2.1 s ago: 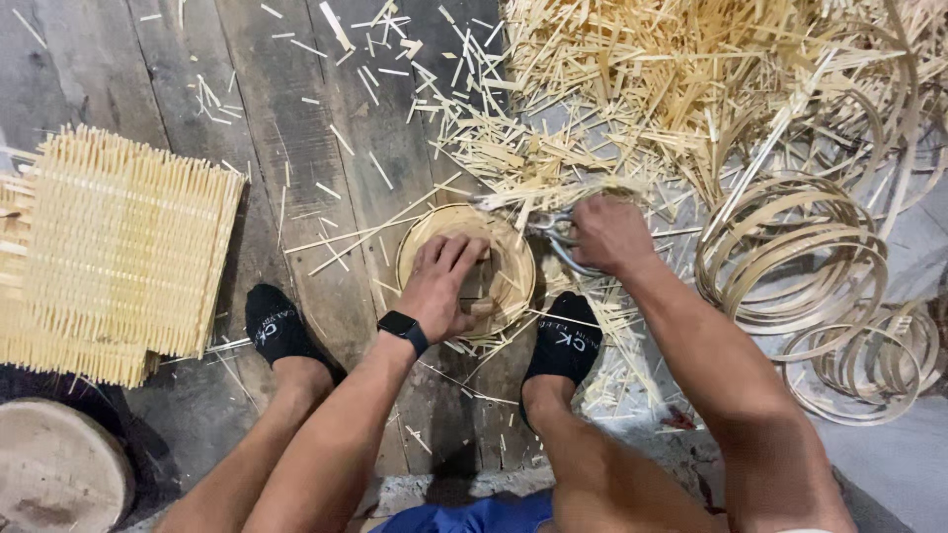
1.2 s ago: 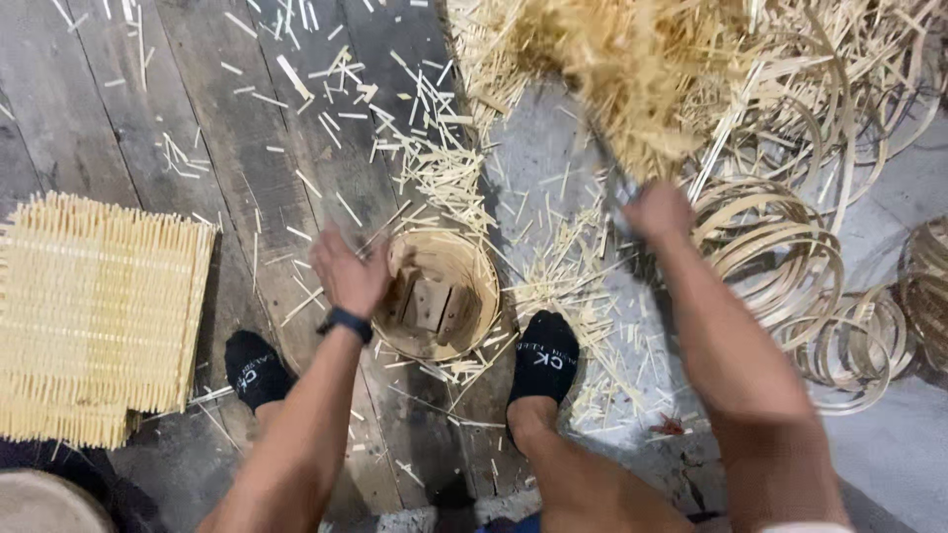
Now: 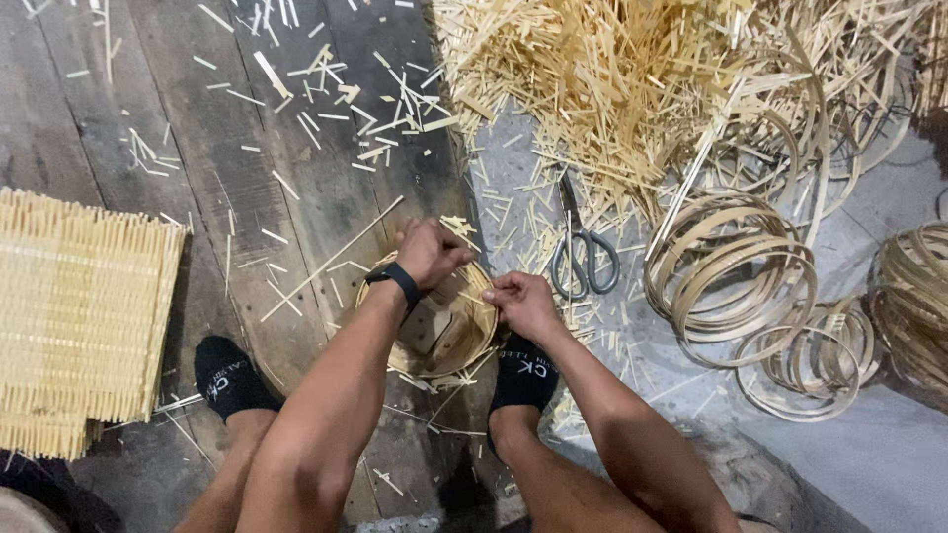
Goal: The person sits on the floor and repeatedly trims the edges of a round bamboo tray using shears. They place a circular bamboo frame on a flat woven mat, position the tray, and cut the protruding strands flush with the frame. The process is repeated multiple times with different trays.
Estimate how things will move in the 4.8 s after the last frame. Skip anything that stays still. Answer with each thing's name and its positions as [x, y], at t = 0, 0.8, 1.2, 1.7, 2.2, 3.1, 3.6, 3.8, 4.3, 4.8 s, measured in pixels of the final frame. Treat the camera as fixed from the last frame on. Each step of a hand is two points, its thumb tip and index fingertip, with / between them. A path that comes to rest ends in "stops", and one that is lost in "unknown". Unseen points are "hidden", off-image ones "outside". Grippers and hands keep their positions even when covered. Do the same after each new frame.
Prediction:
round wooden mold with handle: [437, 323] [432, 318] [428, 294] [430, 294] [424, 294] [475, 282] [561, 268] [551, 268] [437, 269] [418, 266]
round woven bamboo tray: [432, 318] [432, 315] [428, 294] [429, 296] [422, 299] [434, 271] [402, 306] [197, 66] outside hidden
woven bamboo mat for a tray: [74, 308] [74, 308] [74, 308] [74, 308] [74, 308] [74, 308] [74, 308] [74, 308] [74, 308] [40, 282]
left hand: [470, 254]/[466, 247] [384, 283]/[373, 280] [366, 314]/[383, 310] [400, 341]/[402, 334] [409, 348]/[407, 333] [385, 272]/[394, 249] [353, 314]/[360, 314] [249, 203]/[265, 199] [371, 260]/[365, 250] [154, 316]/[83, 298]
right hand: [480, 290]/[485, 285] [492, 302]/[493, 287] [489, 316]/[485, 320] [487, 313]/[486, 315] [479, 309]/[482, 299] [478, 298]/[488, 259] [618, 287]/[580, 263] [605, 283]/[570, 266] [495, 256]/[481, 264] [492, 287]/[484, 300]

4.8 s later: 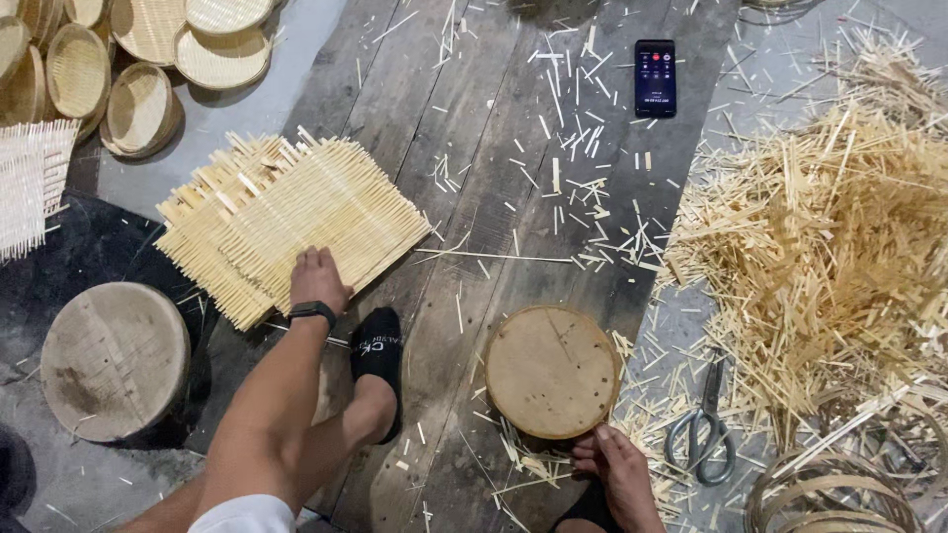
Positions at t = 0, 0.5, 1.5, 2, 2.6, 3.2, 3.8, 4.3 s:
woven bamboo mat for a tray: [323, 225] [420, 193] [538, 379] [523, 382] [552, 393] stops
thin bamboo hoop: hidden hidden hidden outside outside outside outside [593, 471]
left hand: [349, 285]/[323, 246] [408, 298]/[413, 270] [471, 358]/[463, 354] [457, 362]/[451, 346] [459, 327]/[438, 290] [718, 491]/[736, 473] [594, 379]/[573, 465] [537, 345]/[561, 370]
right hand: [604, 428]/[585, 435] [645, 419]/[617, 407] [601, 408]/[617, 393] outside outside outside [590, 486]/[604, 476] [719, 402]/[699, 386]

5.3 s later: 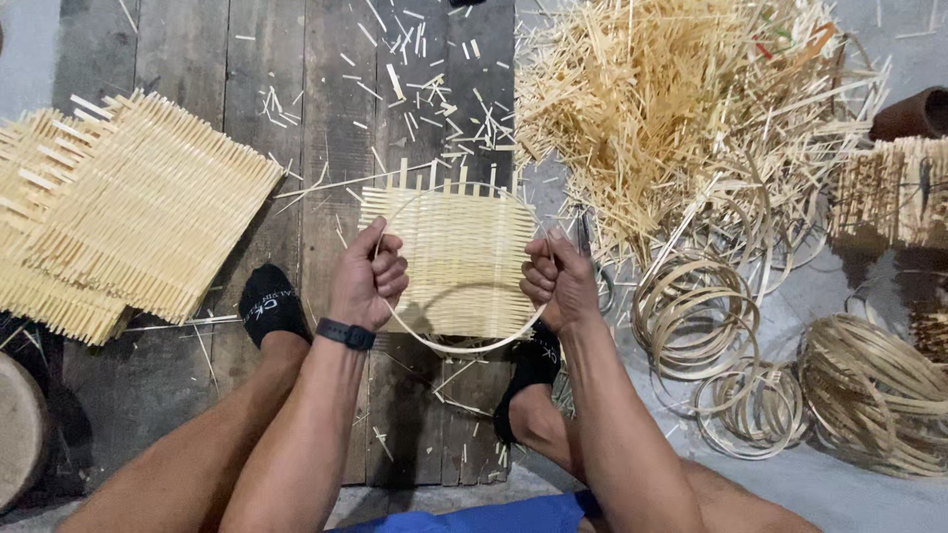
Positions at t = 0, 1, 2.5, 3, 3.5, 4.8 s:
thin bamboo hoop: [461, 274] [444, 269] [442, 268] [445, 272] stops
left hand: [374, 214]/[389, 240] [383, 263]/[375, 259] [383, 265]/[373, 261] [387, 268]/[377, 262] [386, 259]/[371, 248] [453, 202]/[444, 216]
right hand: [558, 227]/[534, 247] [507, 272]/[513, 265] [503, 267]/[509, 259] [504, 265]/[508, 261] [507, 257]/[508, 254] [476, 215]/[485, 227]

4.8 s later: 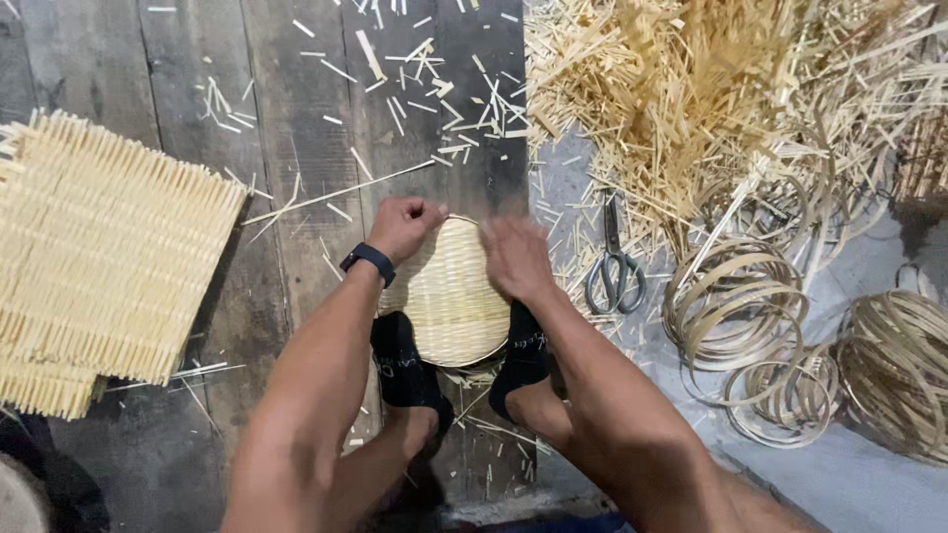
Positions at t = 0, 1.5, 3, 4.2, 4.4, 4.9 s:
metal shears: [613, 266] [611, 262] [555, 274] [547, 259] [535, 256] [540, 255]
round wooden mold with handle: hidden [446, 274] [463, 280] [479, 288] stops
woven bamboo mat for a tray: [452, 292] [446, 279] [463, 283] [471, 291] stops
left hand: [449, 205]/[440, 221] [408, 333]/[417, 307] [496, 292]/[451, 236] [501, 325]/[492, 263] [495, 329]/[497, 267] [492, 326]/[462, 250]
right hand: [478, 223]/[489, 231] [595, 290]/[618, 275] [566, 303]/[583, 274] [568, 280]/[586, 260] [552, 268]/[572, 252] [568, 269]/[580, 256]

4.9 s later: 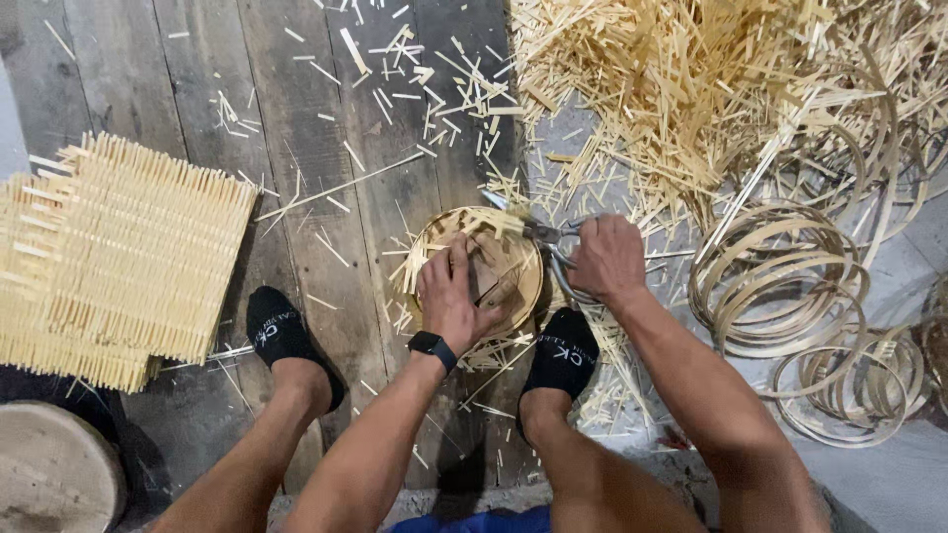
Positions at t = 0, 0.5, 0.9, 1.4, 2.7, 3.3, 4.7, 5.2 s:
metal shears: [548, 237] [554, 245] [564, 250] [560, 247] [561, 242] [540, 237] [641, 266] [632, 224]
round wooden mold with handle: [480, 275] [470, 277] [472, 276] [473, 281] [465, 272] [467, 279] [463, 275] [475, 299]
left hand: [497, 312]/[459, 234] [487, 325]/[471, 232] [488, 320]/[474, 240] [477, 330]/[495, 253] [503, 296]/[445, 225] [486, 315]/[492, 245] [497, 291]/[432, 233] [493, 237]/[492, 220]
right hand: [582, 250]/[595, 236] [588, 245]/[599, 236] [591, 241]/[604, 242] [593, 242]/[600, 232] [587, 253]/[600, 242] [563, 251]/[587, 231] [620, 261]/[632, 267] [562, 280]/[584, 252]

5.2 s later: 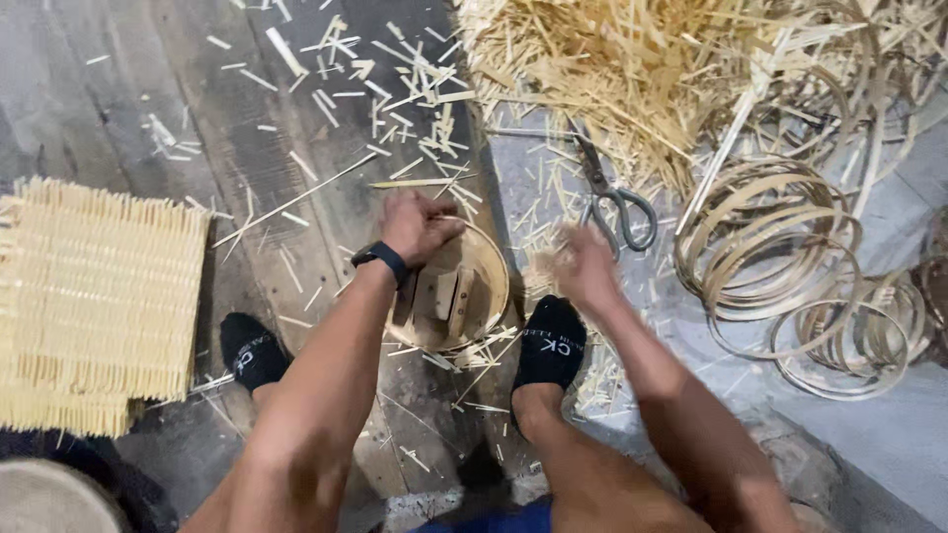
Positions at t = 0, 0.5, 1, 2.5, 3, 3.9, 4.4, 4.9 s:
round wooden mold with handle: [447, 290] [447, 290] [442, 289] [467, 260] [548, 246] [426, 253] [429, 250] hidden
woven bamboo mat for a tray: [446, 284] [453, 288] [441, 288] [431, 239] [411, 264] outside hidden hidden
square woven bamboo mat: [101, 292] [101, 292] [101, 292] [101, 292] [101, 292] [101, 292] [78, 264] [421, 270]
left hand: [463, 225]/[460, 206] [465, 215]/[460, 205] [391, 265]/[384, 268] [409, 263]/[406, 238] [375, 286]/[378, 281] [377, 237]/[363, 227] [165, 293]/[124, 265] [428, 353]/[442, 328]
right hand: [541, 259]/[562, 227] [503, 270]/[512, 272] [504, 282]/[510, 278] [461, 277]/[496, 219] [590, 256]/[589, 220] [492, 251]/[483, 230] [521, 258]/[511, 261] [503, 242]/[498, 230]

